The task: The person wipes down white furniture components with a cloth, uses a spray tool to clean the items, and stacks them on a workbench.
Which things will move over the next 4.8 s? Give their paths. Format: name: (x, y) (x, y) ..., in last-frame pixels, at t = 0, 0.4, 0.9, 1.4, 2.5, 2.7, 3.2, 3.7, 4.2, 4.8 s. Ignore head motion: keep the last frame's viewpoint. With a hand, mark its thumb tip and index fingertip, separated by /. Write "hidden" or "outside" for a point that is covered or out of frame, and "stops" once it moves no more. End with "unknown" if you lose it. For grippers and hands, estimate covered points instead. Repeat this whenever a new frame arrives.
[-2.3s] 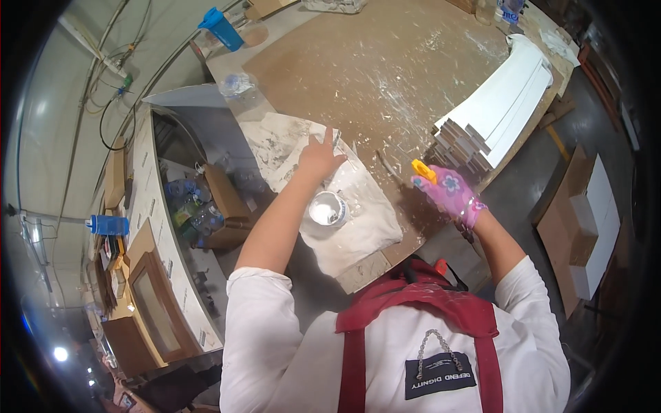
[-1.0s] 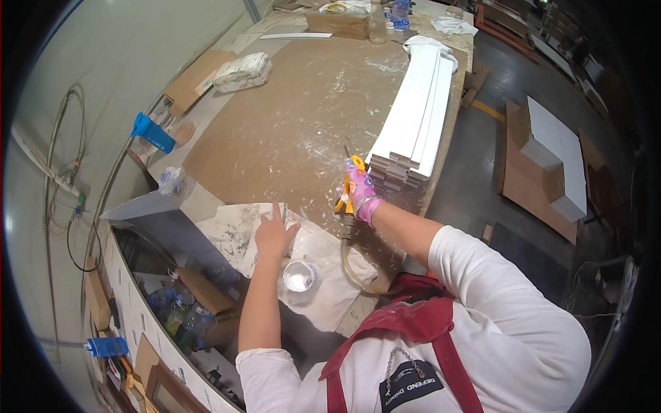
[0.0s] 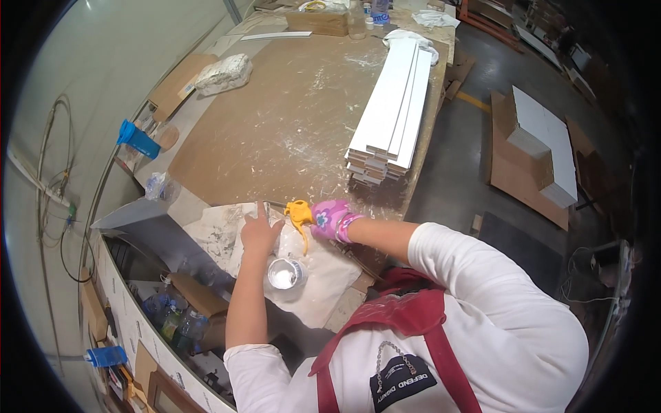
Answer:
yellow air blow gun: (299, 213) (325, 185) (326, 168) (314, 221) (486, 127) (482, 124) (473, 79) (457, 59) (460, 62) (460, 39)
white wiping cloth: (410, 38) (410, 38) (410, 38) (410, 38) (410, 38) (414, 47) (385, 15) (349, 66) (345, 74) (331, 85)
left hand: (282, 225)/(256, 201) (281, 227)/(256, 201) (281, 226)/(256, 200) (279, 227)/(255, 201) (422, 34)/(419, 19) (420, 55)/(415, 43) outside/(356, 0) (360, 69)/(357, 78) (339, 66)/(328, 63) (335, 88)/(331, 85)
right hand: (314, 227)/(321, 220) (325, 208)/(304, 197) (313, 174)/(325, 176) (307, 241)/(314, 214) (471, 143)/(465, 140) (471, 143)/(464, 140) (465, 98)/(461, 103) (450, 76)/(444, 81) (456, 73)/(455, 82) (447, 62)/(439, 68)

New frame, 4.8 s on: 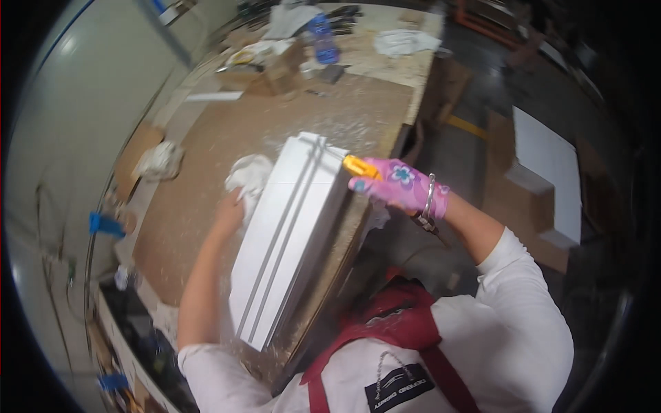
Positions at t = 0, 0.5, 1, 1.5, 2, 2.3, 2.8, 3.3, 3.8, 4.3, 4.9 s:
yellow air blow gun: (358, 166) (411, 242) (274, 316) hidden outside outside outside outside outside stops
white wiping cloth: (249, 181) (250, 190) (248, 199) stops
left hand: (243, 198)/(244, 186) (242, 203)/(240, 188) (313, 349)/(293, 325) outside outside (203, 412)/outside outside outside (200, 363)/(202, 345) (235, 319)/(245, 306) (244, 328)/(251, 317)
right hand: (358, 183)/(360, 176) (407, 243)/(389, 240) (274, 328)/(250, 305) (304, 364)/(288, 349) (238, 394)/(228, 375) (236, 410)/(232, 393) outside/(231, 398) (242, 405)/(241, 391) (377, 212)/(368, 194) (354, 126)/(346, 135) (341, 161)/(326, 153)

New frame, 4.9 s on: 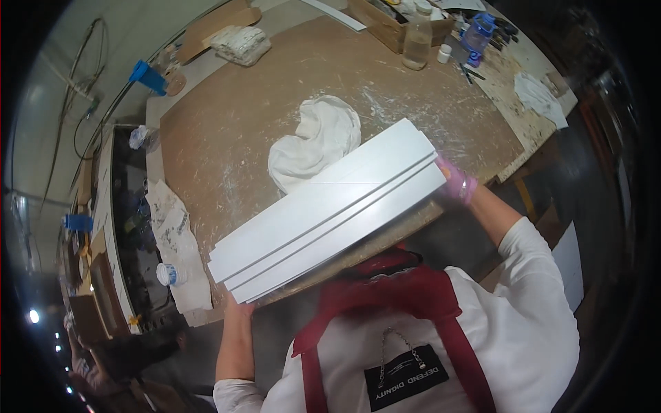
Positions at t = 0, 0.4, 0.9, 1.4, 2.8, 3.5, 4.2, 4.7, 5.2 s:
white wiping cloth: (315, 142) (315, 142) (316, 147) (490, 244) (315, 214) (393, 217) (468, 142) (323, 193) (298, 234)
stack of white boards: (328, 212) (334, 217) (337, 221) (333, 211) (303, 107) (332, 140) stops
left hand: (232, 260)/(244, 251) (235, 268)/(247, 259) (230, 269)/(243, 262) (236, 187)/(258, 189) (261, 106)/(264, 120) (373, 190)/(374, 190) (234, 244)/(237, 239) (285, 352)/(287, 346) (307, 371)/(310, 366)
right hand: (426, 170)/(414, 147) (368, 105)/(355, 85) (362, 115)/(344, 99) (496, 221)/(486, 208) (291, 163)/(296, 162) (440, 197)/(428, 181) (472, 118)/(466, 98) (308, 187)/(301, 164) (262, 250)/(253, 245)

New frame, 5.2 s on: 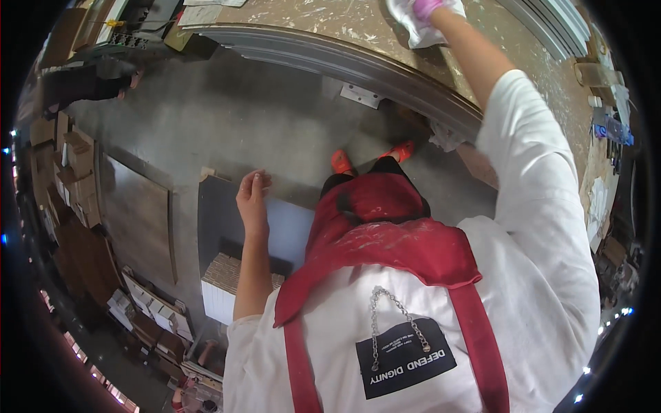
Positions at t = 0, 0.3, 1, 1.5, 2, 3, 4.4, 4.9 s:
white wiping cloth: (418, 23) (331, 149) (375, 1) (555, 244) (567, 128) (562, 232) (602, 175) (591, 171)
left hand: (258, 175)/(263, 171) (303, 152)/(307, 146) outside (569, 236)/(559, 234) (570, 71)/(560, 75) (577, 235)/(570, 230) (616, 164)/(611, 159) (586, 64)/(579, 40)
right hand: (361, 2)/outside (322, 133)/(308, 114) (528, 184)/(523, 173) (591, 268)/(592, 259) (565, 259)/(565, 252) (570, 253)/(580, 255) (606, 209)/(603, 185) (587, 177)/(582, 171)

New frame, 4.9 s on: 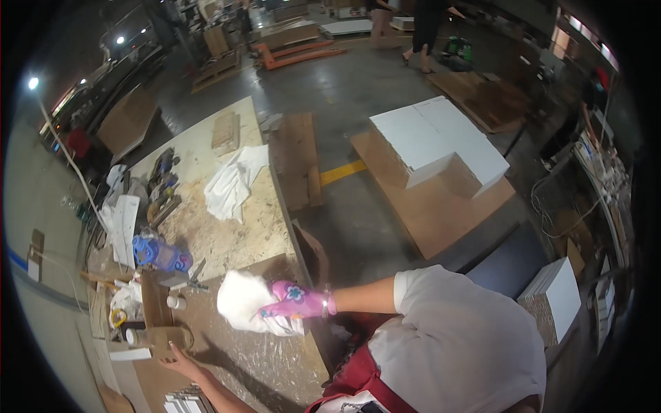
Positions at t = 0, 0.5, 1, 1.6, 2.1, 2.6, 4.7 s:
white wiping cloth: (251, 303) (273, 317) (262, 299) (268, 319) (270, 326) (276, 322) (251, 307)
clear plastic bottle with white cap: (162, 338) (163, 335) (240, 365) (259, 362) (244, 350) (247, 351) (185, 319)
left hand: (169, 341)/(158, 351) (165, 328)/(151, 336) (259, 380)/(223, 371) (270, 385)/(240, 368) (248, 373)/(224, 351) (251, 376)/(227, 354) (204, 335)/(174, 329)
right hand: (267, 315)/(264, 308) (283, 324)/(276, 312) (267, 306)/(260, 300) (272, 315)/(264, 319) (270, 315)/(258, 315) (278, 309)/(269, 313) (259, 307)/(240, 303)

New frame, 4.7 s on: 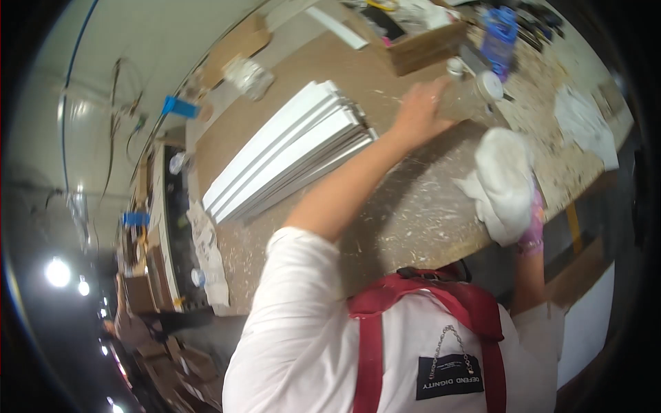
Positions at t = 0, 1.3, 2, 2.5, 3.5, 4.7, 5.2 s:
white wiping cloth: (503, 184) (494, 244) (313, 245) (441, 181) (436, 204) (390, 206) (479, 198)
clear plastic bottle with white cap: (467, 97) (452, 96) stops
single white board: hidden (331, 174) (375, 226) (373, 224) (353, 249) (360, 244) (366, 249)
left hand: (452, 122)/(445, 81) (276, 223)/(268, 205) (304, 254)/(292, 233) (302, 259)/(289, 235) (302, 257)/(312, 260) (297, 258)/(314, 264) (296, 265)/(308, 268)
right hand: (504, 195)/(505, 170) (498, 247)/(506, 223) (300, 253)/(303, 251) (435, 190)/(441, 189) (426, 201)/(432, 190) (393, 223)/(390, 212) (478, 188)/(474, 171)

